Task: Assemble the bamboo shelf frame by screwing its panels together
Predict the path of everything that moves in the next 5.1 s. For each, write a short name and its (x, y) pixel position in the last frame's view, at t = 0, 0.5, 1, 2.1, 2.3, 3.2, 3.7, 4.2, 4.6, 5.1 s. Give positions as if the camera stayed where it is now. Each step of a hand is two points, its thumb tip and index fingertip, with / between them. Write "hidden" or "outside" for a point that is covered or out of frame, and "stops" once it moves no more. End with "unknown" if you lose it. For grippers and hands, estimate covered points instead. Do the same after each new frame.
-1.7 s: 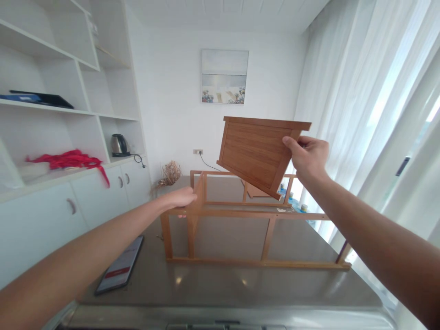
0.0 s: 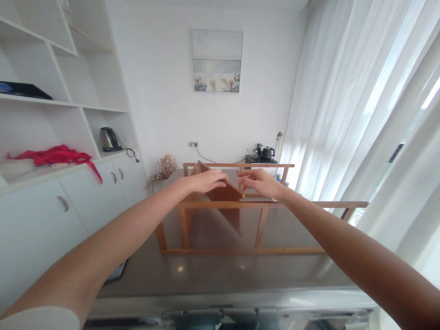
bamboo shelf panel: (225, 199) (219, 211) (213, 204) (213, 209) (215, 207) (219, 206) (220, 208) (222, 210) (223, 209) (223, 203)
left hand: (227, 183)/(226, 186) (222, 190)/(220, 195) (198, 184)/(206, 185) (218, 239)/(214, 236) (226, 225)/(216, 214) (226, 211)/(217, 191) (226, 212)/(226, 204) (225, 211)/(225, 200) (226, 212)/(225, 202) (226, 213)/(222, 195)
right hand: (239, 180)/(238, 178) (224, 194)/(221, 181) (219, 192)/(216, 191) (216, 191)/(215, 194) (219, 193)/(217, 194) (220, 193)/(218, 199) (221, 195)/(218, 200) (223, 194)/(221, 198) (224, 195)/(223, 199) (227, 181)/(227, 183)

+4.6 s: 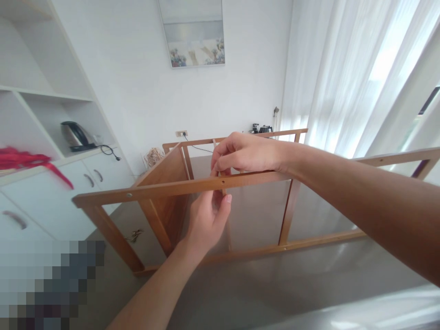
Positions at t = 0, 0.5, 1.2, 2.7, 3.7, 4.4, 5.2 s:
bamboo shelf panel: (222, 194) (221, 185) (218, 192) (224, 194) stops
left hand: (228, 197)/(224, 183) (227, 201)/(218, 174) (227, 200)/(222, 184) (226, 198)/(224, 186) (226, 193)/(222, 179) (225, 192)/(223, 179) (230, 196)/(226, 194)
right hand: (220, 169)/(220, 177) (223, 147)/(224, 154) (229, 180)/(219, 172) (237, 183)/(218, 175) (237, 183)/(222, 174) (233, 183)/(220, 169) (240, 190)/(226, 179)

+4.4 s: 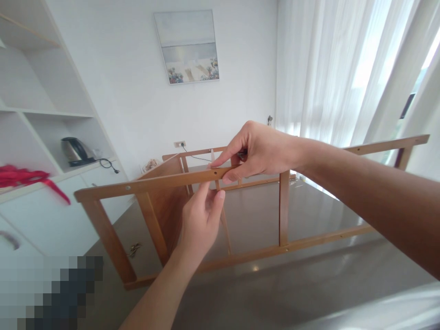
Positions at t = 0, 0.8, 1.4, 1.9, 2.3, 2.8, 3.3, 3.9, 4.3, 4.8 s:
left hand: (222, 194)/(219, 182) (227, 198)/(224, 197) (225, 199)/(223, 193) (226, 199)/(222, 191) (228, 201)/(221, 187) (230, 208)/(223, 207) (227, 212)/(220, 221) (226, 212)/(224, 225) (227, 213)/(227, 228) (227, 215)/(227, 232)
right hand: (229, 183)/(215, 171) (235, 189)/(221, 179) (232, 188)/(215, 175) (231, 188)/(216, 179) stops

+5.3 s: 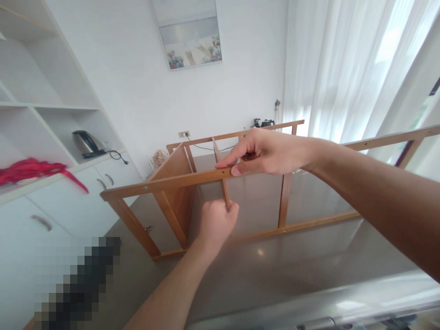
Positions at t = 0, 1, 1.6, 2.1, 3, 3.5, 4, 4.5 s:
bamboo shelf panel: (224, 186) (224, 188) (224, 188) (222, 185) (221, 178) (222, 179) (221, 176) (238, 157)
left hand: (230, 204)/(226, 220) (229, 204)/(222, 219) (235, 205)/(224, 221) (238, 207)/(223, 220) (233, 205)/(226, 179) (235, 206)/(224, 183) (229, 195)/(230, 202) (230, 191)/(225, 189)
right hand: (235, 173)/(217, 169) (237, 173)/(216, 170) (237, 175)/(218, 170) (233, 147)/(223, 150) (220, 159)/(225, 159) (222, 160)/(225, 157) (238, 137)/(242, 147) (272, 122)/(279, 119)

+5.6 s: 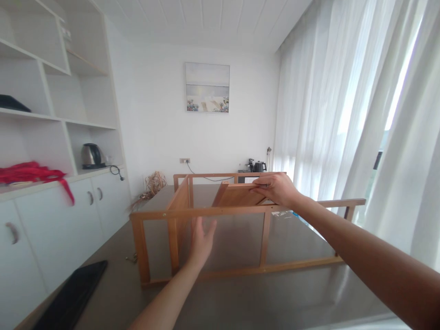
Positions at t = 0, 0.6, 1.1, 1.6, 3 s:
bamboo shelf panel: (239, 202) (235, 203) (229, 206) (226, 210) (221, 218)
left hand: (214, 221)/(209, 216) (220, 222)/(218, 214) (228, 231)/(224, 218) (218, 232)/(220, 235) (225, 253)/(224, 250)
right hand: (252, 188)/(255, 190) (248, 185)/(247, 188) (233, 191)/(238, 196) (235, 198)/(229, 197) (219, 197)/(220, 197)

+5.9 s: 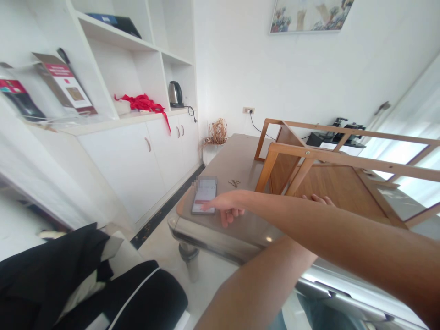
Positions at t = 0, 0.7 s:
bamboo shelf panel: (333, 191) (339, 181)
left hand: (329, 216)/(326, 200) (324, 203)/(321, 188)

